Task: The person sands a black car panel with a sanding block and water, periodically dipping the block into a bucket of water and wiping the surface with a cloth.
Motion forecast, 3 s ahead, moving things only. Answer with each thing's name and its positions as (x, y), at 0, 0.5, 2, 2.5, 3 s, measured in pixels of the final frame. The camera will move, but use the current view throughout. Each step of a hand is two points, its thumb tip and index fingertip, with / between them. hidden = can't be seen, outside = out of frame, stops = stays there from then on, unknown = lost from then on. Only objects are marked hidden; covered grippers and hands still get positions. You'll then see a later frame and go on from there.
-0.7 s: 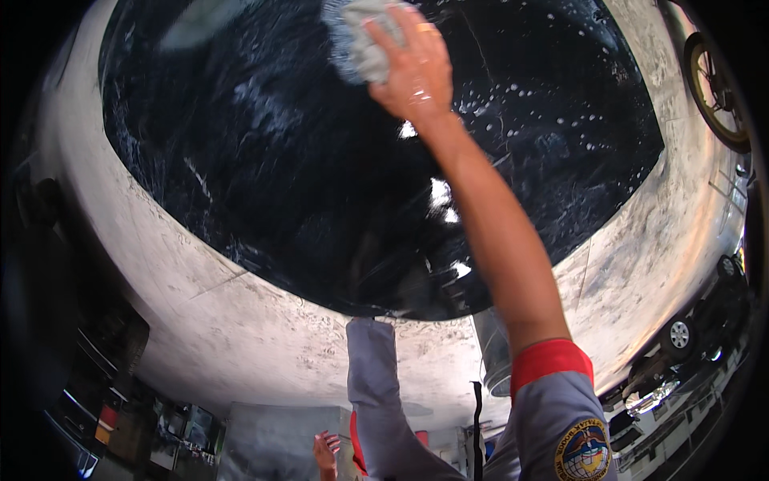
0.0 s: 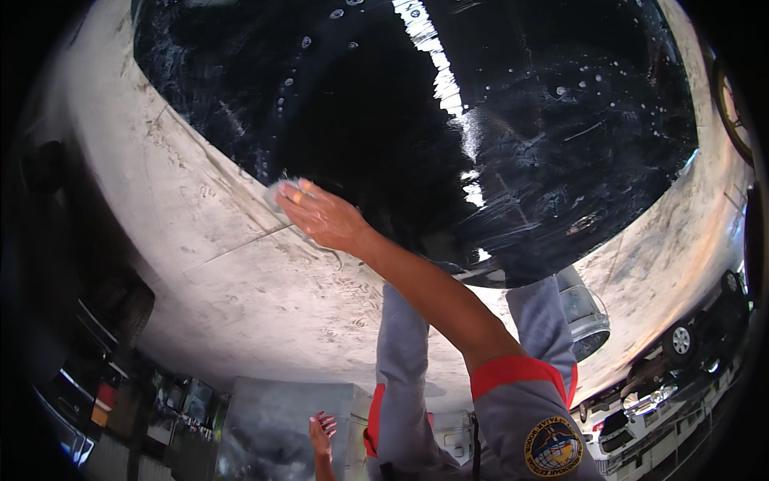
light gray wiping cloth: (286, 196) (369, 137) (401, 138) (420, 192) (638, 184)
left hand: (311, 415)/(324, 411) (312, 425)/(319, 424) (329, 413)/(337, 411) (319, 417)/(325, 414) (343, 413)/(346, 410)
right hand: (305, 215)/(289, 205) (386, 157)/(370, 137) (403, 162)/(387, 126) (427, 203)/(417, 186) (628, 184)/(645, 178)

